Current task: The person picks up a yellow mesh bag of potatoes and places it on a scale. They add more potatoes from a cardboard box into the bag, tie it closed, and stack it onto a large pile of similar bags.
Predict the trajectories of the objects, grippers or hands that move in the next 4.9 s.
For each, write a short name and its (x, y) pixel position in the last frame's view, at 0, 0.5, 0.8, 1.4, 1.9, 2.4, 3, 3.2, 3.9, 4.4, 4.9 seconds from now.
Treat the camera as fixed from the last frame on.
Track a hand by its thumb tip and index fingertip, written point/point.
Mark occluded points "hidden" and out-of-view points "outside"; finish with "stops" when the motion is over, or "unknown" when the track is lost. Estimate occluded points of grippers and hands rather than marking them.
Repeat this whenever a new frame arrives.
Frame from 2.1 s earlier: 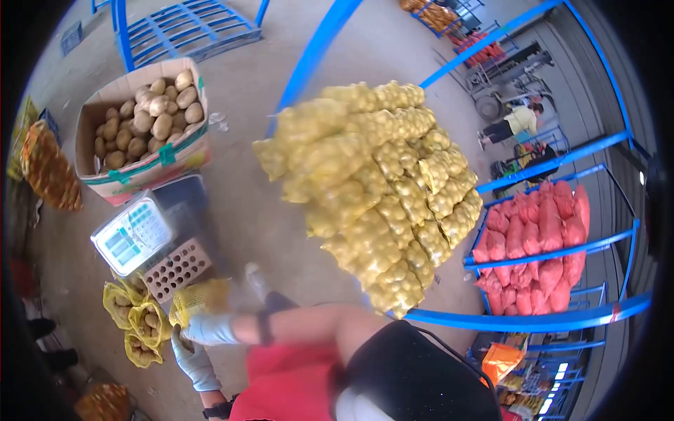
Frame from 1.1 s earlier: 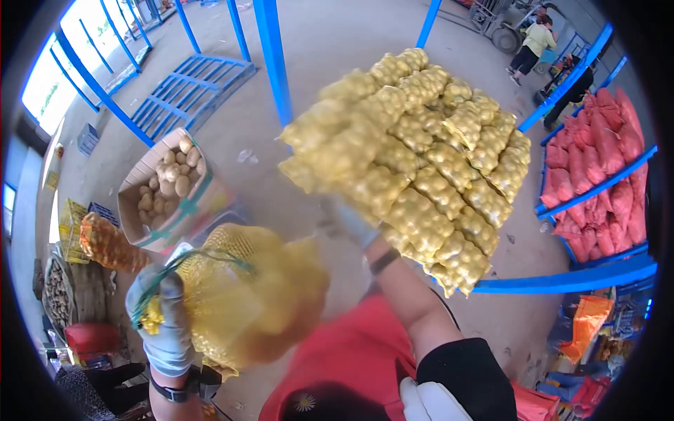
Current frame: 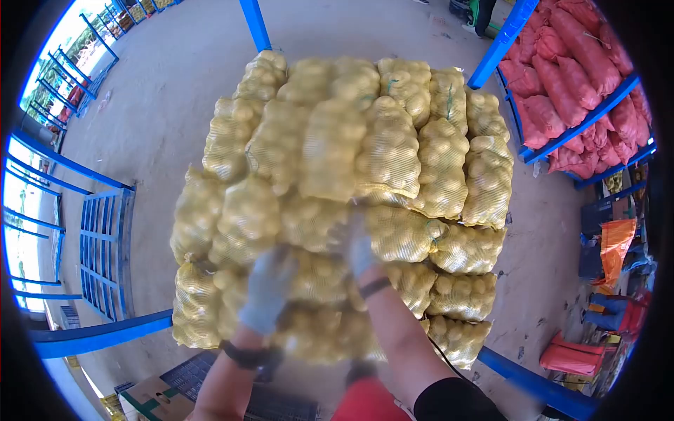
left hand: (292, 270)/(281, 256) outside outside outside outside outside unknown
right hand: (354, 226)/(342, 225) (363, 353)/(365, 352) (320, 391)/(326, 391) outside outside outside outside outside outside outside outside

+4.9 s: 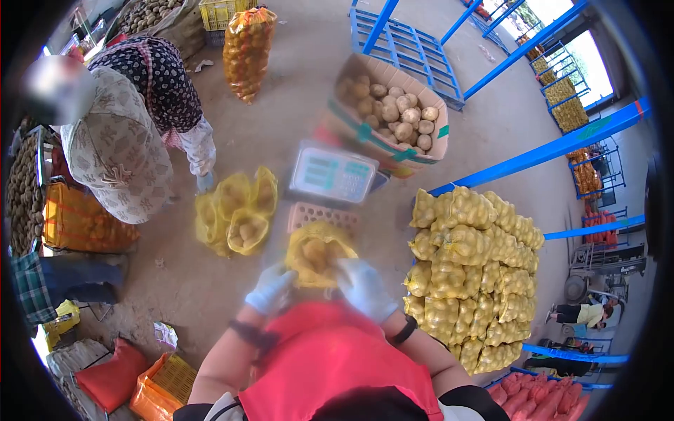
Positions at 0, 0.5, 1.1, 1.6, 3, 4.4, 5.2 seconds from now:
potato: hidden (354, 216) (387, 159) (405, 129) hidden hidden hidden
left hand: (296, 272)/(299, 273) (294, 266)/(276, 257) (294, 248)/(286, 248) (285, 245)/(274, 243) (269, 242)/(265, 243) (336, 200)/(338, 223) (310, 253)/(334, 259)
right hand: (338, 277)/(341, 260) (356, 226)/(361, 196) (312, 239)/(317, 227) (401, 135)/(409, 128) (406, 132)/(412, 129) (338, 256)/(331, 252) (323, 257)/(328, 253)

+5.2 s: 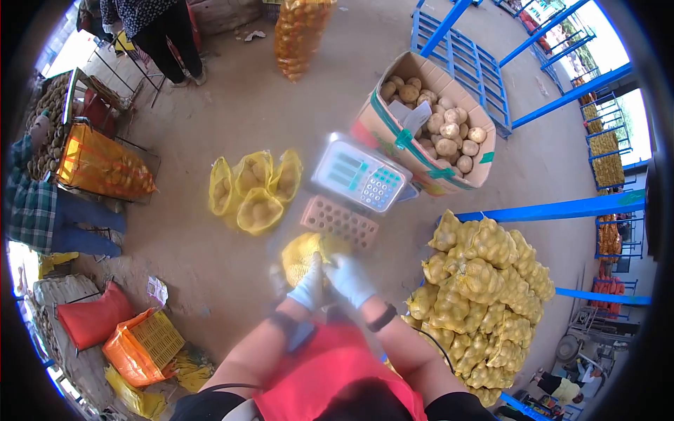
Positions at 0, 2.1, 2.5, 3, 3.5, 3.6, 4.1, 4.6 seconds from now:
yellow mesh bag of potatoes: (312, 258) (317, 256) (319, 262) (316, 253) (312, 256) (313, 252) (324, 255) (344, 266)
left hand: (315, 254)/(339, 266) (321, 261)/(321, 259) (315, 263)/(314, 263) (321, 264)/(311, 260) (314, 260)/(312, 257) (318, 257)/(317, 256) (315, 264)/(310, 256) (309, 267)/(315, 253)
right hand: (326, 264)/(333, 260) (322, 258)/(327, 257) (338, 252)/(335, 252) (319, 264)/(320, 265) (317, 260)/(322, 260) (319, 262)/(322, 259) (321, 259)/(319, 259) (324, 255)/(320, 255)

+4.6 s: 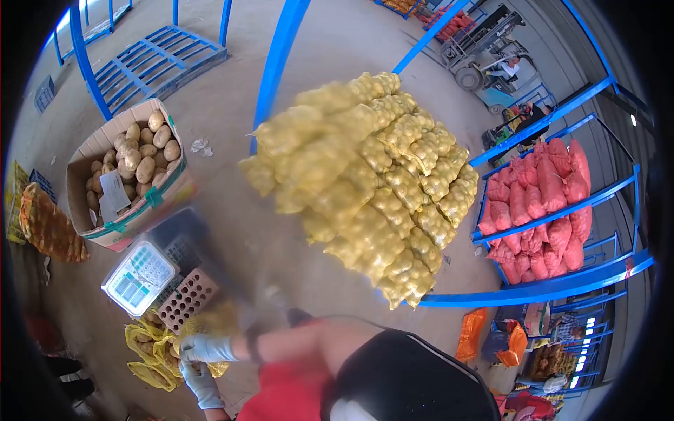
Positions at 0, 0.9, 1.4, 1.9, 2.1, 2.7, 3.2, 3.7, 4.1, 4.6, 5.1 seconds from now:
yellow mesh bag of potatoes: (209, 332) (334, 239) (390, 178) (383, 150) (383, 150) hidden hidden hidden hidden hidden hidden
yellow mesh bag of potatoes: (151, 376) hidden hidden hidden hidden (151, 382) (166, 404) outside (184, 371) (184, 344) (186, 330)
left hand: (200, 362)/(189, 352) (431, 205)/(394, 164) (398, 151)/(390, 149) (306, 253)/(299, 252) (283, 325)/(277, 327) (164, 383)/(172, 380) (188, 416)/(190, 414) outside (171, 396)/(176, 397) (177, 384)/(180, 387) (180, 373)/(179, 380)
right hand: (183, 355)/(185, 356) (370, 233)/(347, 233) (412, 197)/(398, 191) (363, 173)/(360, 175) (338, 205)/(337, 211) (134, 373)/(124, 360) (149, 396)/(153, 391) outside (220, 368)/(229, 373) (216, 329)/(230, 324) (143, 227)/(138, 214)

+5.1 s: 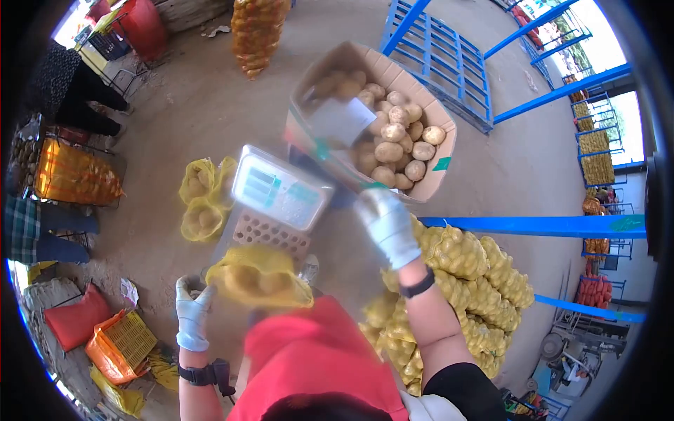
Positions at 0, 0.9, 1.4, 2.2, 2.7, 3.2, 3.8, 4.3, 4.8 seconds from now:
yellow mesh bag of potatoes: (258, 278) (238, 275) (251, 276) (261, 275) (261, 275) (252, 279) (268, 274) (259, 296) (230, 299)
white paper label: (351, 120) (351, 120) (351, 120) (352, 120) (386, 107) (271, 259) hidden hidden hidden
left hand: (209, 287)/(197, 282) (243, 304)/(246, 304) (244, 303)/(246, 304) (225, 305)/(226, 311) (214, 294)/(214, 299) (232, 253)/(226, 249) (277, 283)/(280, 273) (264, 274)/(272, 262) (217, 311)/(249, 327)
right hand: (355, 212)/(364, 196) (254, 308)/(245, 283) (252, 287)/(249, 264) (360, 121)/(373, 107) (396, 116)/(396, 110) (270, 265)/(272, 263) (325, 288)/(334, 273) (313, 293)/(314, 286) (168, 373)/(178, 360)

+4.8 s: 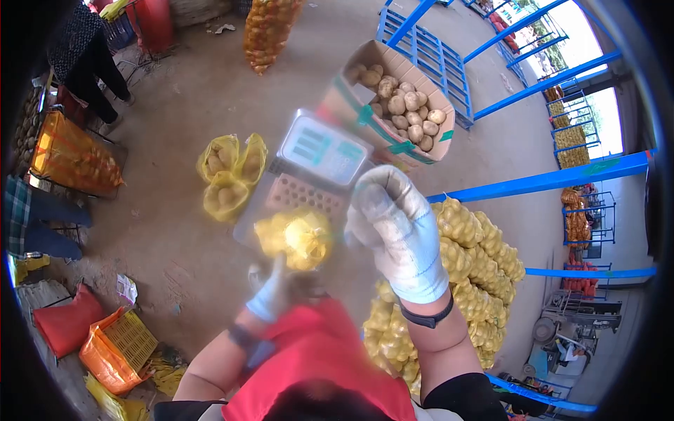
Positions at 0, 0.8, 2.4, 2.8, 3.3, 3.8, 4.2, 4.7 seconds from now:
yellow mesh bag of potatoes: (295, 238) (299, 227) (324, 236) (314, 231) (314, 228) (317, 231) (311, 226) (312, 225)
left hand: (284, 250)/(313, 266) (304, 226)/(322, 241) (310, 241)/(309, 229) (313, 244)/(311, 236) (311, 241)/(313, 242) (315, 240)/(309, 234) (310, 243)/(300, 237) (315, 230)/(316, 233)
right hand: (373, 194)/(363, 197) (324, 233)/(322, 212) (324, 196)/(319, 190) (328, 226)/(322, 230) (325, 252)/(316, 258) (322, 218)/(320, 218) (316, 239)/(313, 242) (316, 239)/(313, 236)

